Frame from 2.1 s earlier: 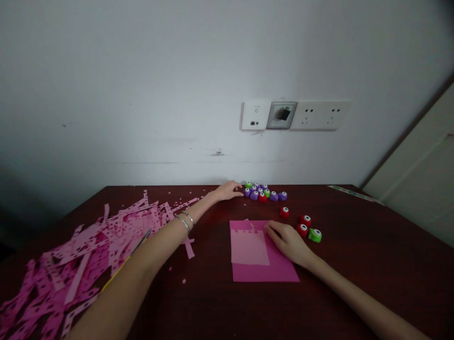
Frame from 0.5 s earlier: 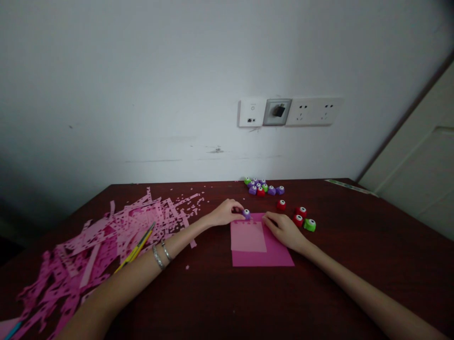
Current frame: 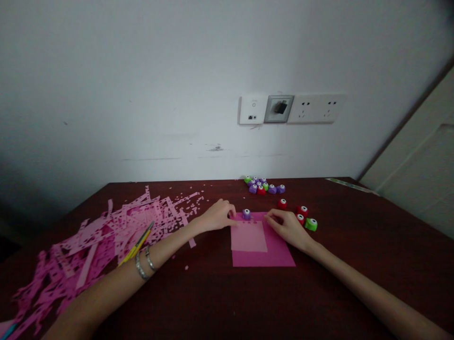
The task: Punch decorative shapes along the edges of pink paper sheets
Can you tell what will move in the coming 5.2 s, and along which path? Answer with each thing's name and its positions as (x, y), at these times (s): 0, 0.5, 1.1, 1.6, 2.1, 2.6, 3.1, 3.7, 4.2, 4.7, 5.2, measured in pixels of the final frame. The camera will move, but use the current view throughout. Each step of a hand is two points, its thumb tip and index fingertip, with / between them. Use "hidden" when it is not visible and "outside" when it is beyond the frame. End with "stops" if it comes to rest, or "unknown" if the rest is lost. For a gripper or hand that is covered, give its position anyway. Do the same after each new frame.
light pink paper sheet: (249, 236) (252, 240) (253, 241) (252, 241) (252, 242) (252, 233) (256, 250) (256, 240) (258, 239) (258, 236) (257, 232)
left hand: (242, 225)/(236, 220) (239, 241)/(232, 241) (245, 240)/(243, 230) (242, 240)/(239, 233) (243, 241)/(248, 231) (249, 227)/(252, 210) (245, 227)/(242, 232) (241, 221)/(240, 228) (244, 220)/(239, 224) (244, 218)/(239, 222) (242, 215)/(239, 219)
right hand: (267, 216)/(269, 224) (264, 238)/(270, 234) (265, 237)/(258, 219) (265, 239)/(258, 222) (262, 240)/(259, 225) (266, 217)/(267, 219) (255, 224)/(253, 228) (258, 222)/(258, 226) (258, 220)/(257, 224) (257, 218)/(256, 221) (257, 215)/(256, 218)

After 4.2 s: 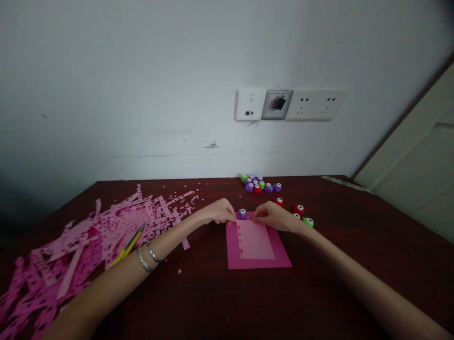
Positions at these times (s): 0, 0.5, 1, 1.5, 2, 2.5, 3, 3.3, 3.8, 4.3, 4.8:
purple craft punch: (242, 213) (242, 213) (242, 213) (242, 213) (242, 213) (243, 214) (242, 214) (243, 214) (243, 213) (258, 207) (286, 222)
left hand: (240, 221)/(235, 224) (240, 218)/(235, 222) (238, 215)/(235, 219) (235, 213)/(234, 217) (239, 196)/(232, 203) (250, 211)/(237, 216) (248, 213)/(235, 217) (248, 210)/(236, 215) (261, 271)/(250, 240) (258, 276)/(250, 243) (258, 286)/(251, 250)
right hand: (255, 220)/(253, 223) (253, 217)/(252, 220) (253, 214)/(252, 217) (253, 213)/(251, 216) (249, 201)/(259, 212) (242, 213)/(254, 218) (241, 215)/(254, 217) (243, 211)/(254, 215) (245, 217)/(242, 210) (258, 212)/(257, 206) (287, 225)/(283, 218)

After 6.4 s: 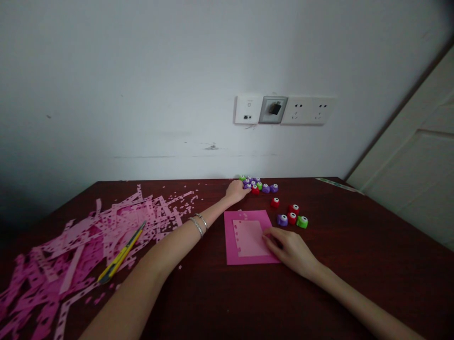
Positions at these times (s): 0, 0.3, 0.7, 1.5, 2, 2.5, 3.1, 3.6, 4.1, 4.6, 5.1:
purple craft punch: (247, 185) (247, 185) (247, 185) (244, 204) (243, 214) stops
left hand: (250, 190)/(244, 192) (251, 190)/(244, 190) (249, 191)/(244, 193) (243, 210)/(243, 206) (244, 219)/(242, 216) (243, 219)/(242, 215) (239, 224)/(234, 223) (236, 228)/(234, 226) (235, 222)/(234, 223) (235, 219)/(233, 221) (234, 217)/(232, 220)
right hand: (268, 240)/(264, 241) (269, 240)/(265, 241) (269, 240)/(264, 241) (250, 208)/(248, 204) (249, 217)/(243, 213) (249, 218)/(243, 212) (254, 221)/(255, 221) (254, 221)/(255, 223) (254, 218)/(254, 222) (253, 216)/(252, 220) (252, 215)/(251, 218)

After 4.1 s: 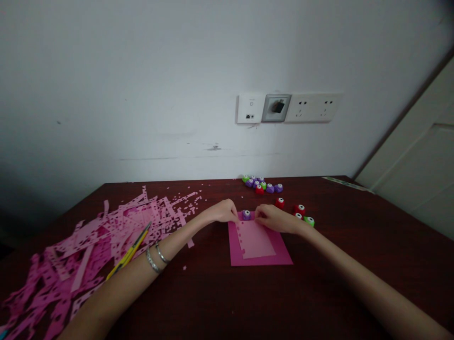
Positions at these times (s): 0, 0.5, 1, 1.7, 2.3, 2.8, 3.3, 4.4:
left hand: (239, 222)/(238, 224) (240, 219)/(237, 221) (238, 217)/(236, 220) (239, 218)/(235, 221) (238, 214)/(236, 217) (237, 209)/(235, 214) (244, 221)/(233, 217) (244, 198)/(235, 203)
right hand: (258, 218)/(258, 222) (257, 216)/(257, 220) (256, 216)/(255, 218) (253, 213)/(254, 218) (255, 211)/(253, 214) (255, 208)/(255, 211) (249, 204)/(250, 208) (246, 204)/(258, 214)

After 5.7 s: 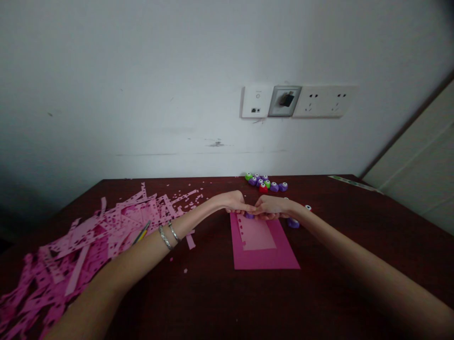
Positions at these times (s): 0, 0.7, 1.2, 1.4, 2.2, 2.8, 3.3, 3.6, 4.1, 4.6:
purple craft punch: (249, 214) (248, 213) (250, 212) (255, 209) (328, 214) stops
left hand: (258, 211)/(242, 216) (254, 256)/(254, 238) (248, 255)/(254, 242) (247, 256)/(253, 245) (248, 258)/(255, 248) (240, 226)/(243, 224) (239, 186)/(241, 184) (252, 184)/(248, 185) stops
right hand: (248, 214)/(261, 219) (255, 217)/(252, 210) (254, 217)/(251, 214) (257, 213)/(257, 210) (328, 218)/(329, 215) (318, 217)/(318, 221) (278, 247)/(285, 256) (279, 246)/(286, 256) (279, 244)/(285, 254) (283, 226)/(286, 236)

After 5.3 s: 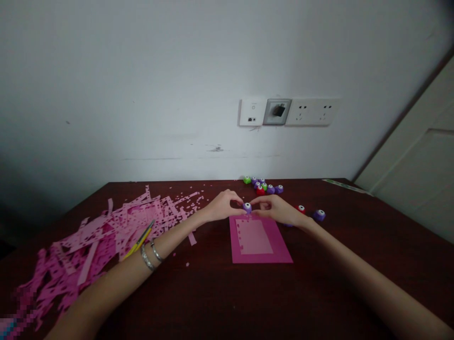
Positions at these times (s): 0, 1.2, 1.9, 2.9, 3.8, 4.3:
left hand: (247, 212)/(246, 207) (242, 221)/(238, 220) (237, 221)/(237, 223) (235, 209)/(240, 207) (241, 210)/(251, 214) (240, 209)/(249, 211)
right hand: (254, 211)/(250, 208) (262, 219)/(261, 219) (260, 221)/(262, 223) (259, 217)/(260, 220) (256, 216)/(259, 220) (254, 214)/(258, 219)

